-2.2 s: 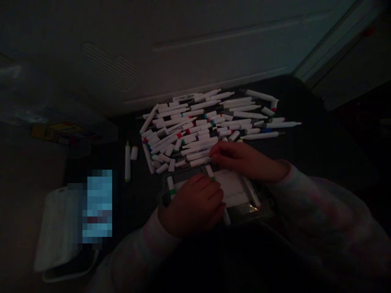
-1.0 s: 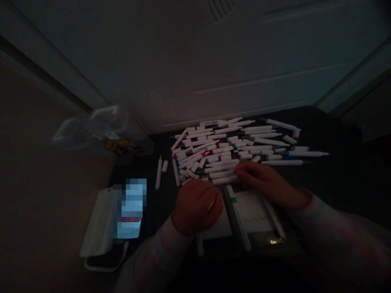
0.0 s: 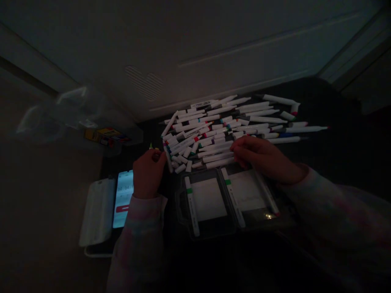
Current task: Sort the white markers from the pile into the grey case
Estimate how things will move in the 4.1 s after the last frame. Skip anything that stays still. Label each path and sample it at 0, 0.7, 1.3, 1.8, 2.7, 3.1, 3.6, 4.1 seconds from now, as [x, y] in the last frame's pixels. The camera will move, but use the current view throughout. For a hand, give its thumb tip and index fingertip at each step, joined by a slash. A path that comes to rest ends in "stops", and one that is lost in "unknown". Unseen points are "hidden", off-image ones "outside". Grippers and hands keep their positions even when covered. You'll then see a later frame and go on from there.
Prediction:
left hand: [164, 153]/[162, 156] [154, 160]/[152, 160] [156, 156]/[153, 154] [157, 157]/[155, 153] unknown
right hand: [233, 150]/[233, 153] [233, 148]/[232, 150] [234, 147]/[233, 149] [235, 146]/[234, 147] [228, 160]/[223, 162] [228, 160]/[222, 162] [227, 160]/[220, 160] [226, 160]/[220, 159]

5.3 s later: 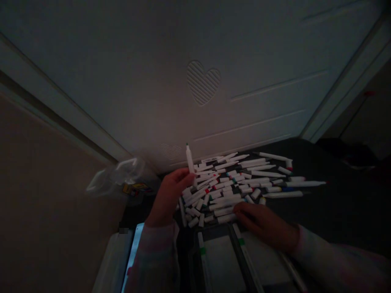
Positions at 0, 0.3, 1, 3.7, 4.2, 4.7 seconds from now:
uncapped white marker with green tip: [191, 167] [206, 187] [211, 197] hidden hidden hidden
left hand: [193, 175]/[197, 173] [211, 195]/[215, 182] [220, 213]/[216, 195] unknown
right hand: [238, 215]/[234, 219] [237, 214]/[235, 220] [237, 214]/[234, 218] [242, 208]/[240, 209] [243, 206]/[241, 207] [243, 217]/[240, 216]

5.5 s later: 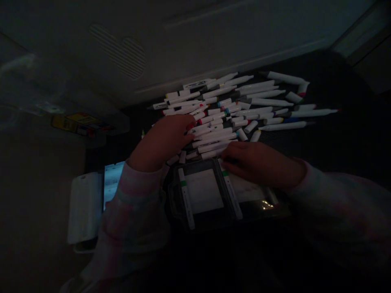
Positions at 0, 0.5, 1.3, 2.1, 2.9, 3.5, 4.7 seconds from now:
capped white marker with green band: [231, 189] [231, 189] [230, 188] [232, 193] [196, 198] [190, 201] [204, 182]
left hand: [194, 134]/[195, 129] [184, 184]/[183, 170] [182, 189]/[182, 178] [180, 188]/[181, 178] stops
right hand: [226, 164]/[222, 162] [227, 165]/[223, 165] [224, 166]/[228, 161] [219, 172]/[216, 165] [182, 166]/[188, 164] [182, 173]/[181, 170] [195, 147]/[202, 140]

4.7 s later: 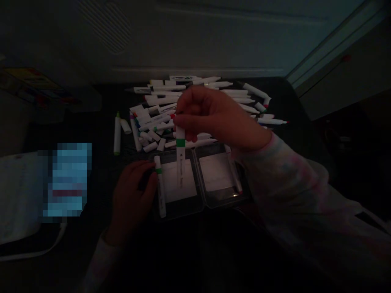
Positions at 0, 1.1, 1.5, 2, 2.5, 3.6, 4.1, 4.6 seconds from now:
capped white marker with green band: [181, 157] [163, 187] stops
left hand: [156, 174]/[156, 166] [170, 185]/[159, 163] [168, 182]/[160, 163] [167, 182]/[160, 164] [172, 212]/[164, 167] [172, 205]/[169, 172] [169, 199]/[162, 166] [165, 194]/[159, 165]
right hand: [175, 124]/[183, 118] [161, 163]/[160, 159] [165, 164]/[159, 159] [165, 174]/[155, 162] [164, 173]/[154, 163] [171, 161]/[161, 160] stops

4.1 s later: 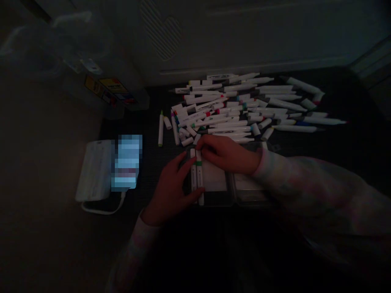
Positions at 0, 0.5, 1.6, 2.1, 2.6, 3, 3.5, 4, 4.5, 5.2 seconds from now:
uncapped white marker with green tip: hidden hidden hidden hidden hidden hidden hidden hidden [246, 117] [275, 104]
left hand: [201, 189]/[196, 159] [198, 184]/[193, 158] [204, 197]/[202, 166] [204, 195]/[203, 165] [201, 191]/[201, 165] [199, 189]/[198, 164] [193, 135]/[195, 120] [202, 126]/[208, 120] [236, 128]/[236, 123] [242, 149]/[245, 140]
right hand: [205, 153]/[197, 153] [204, 153]/[197, 153] [205, 157]/[197, 155] [205, 155]/[197, 154] [202, 156]/[196, 156] [203, 151]/[195, 151] outside [269, 104]/[263, 103] [245, 119]/[232, 122] [265, 95]/[261, 110]

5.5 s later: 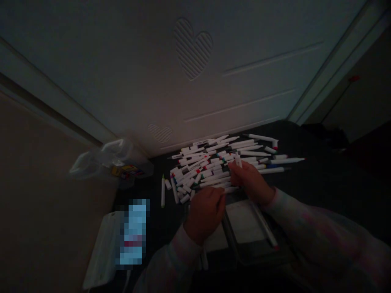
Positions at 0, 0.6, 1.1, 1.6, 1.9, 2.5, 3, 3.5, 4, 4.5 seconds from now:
uncapped white marker with green tip: [240, 168] [243, 166] [242, 165] [241, 166] [240, 167] [257, 155] [270, 147] [263, 150] [260, 151] [247, 156]
small white marker cap: hidden hidden hidden hidden hidden hidden hidden [223, 163] [215, 154] hidden
left hand: [221, 196]/[223, 192] [190, 184]/[190, 181] [182, 182]/[186, 179] [189, 185]/[190, 182] [190, 184]/[191, 181] [197, 184]/[196, 180] [212, 177]/[211, 171] [221, 165]/[221, 161] [213, 156]/[215, 146] [215, 171]/[219, 166]
right hand: [228, 163]/[236, 171] [230, 162]/[237, 171] [230, 162]/[238, 171] [233, 160]/[238, 170] [240, 153]/[234, 165] [252, 145]/[254, 152] [262, 140]/[266, 146] [257, 142]/[259, 147] [253, 145]/[255, 150] [238, 157]/[238, 163]

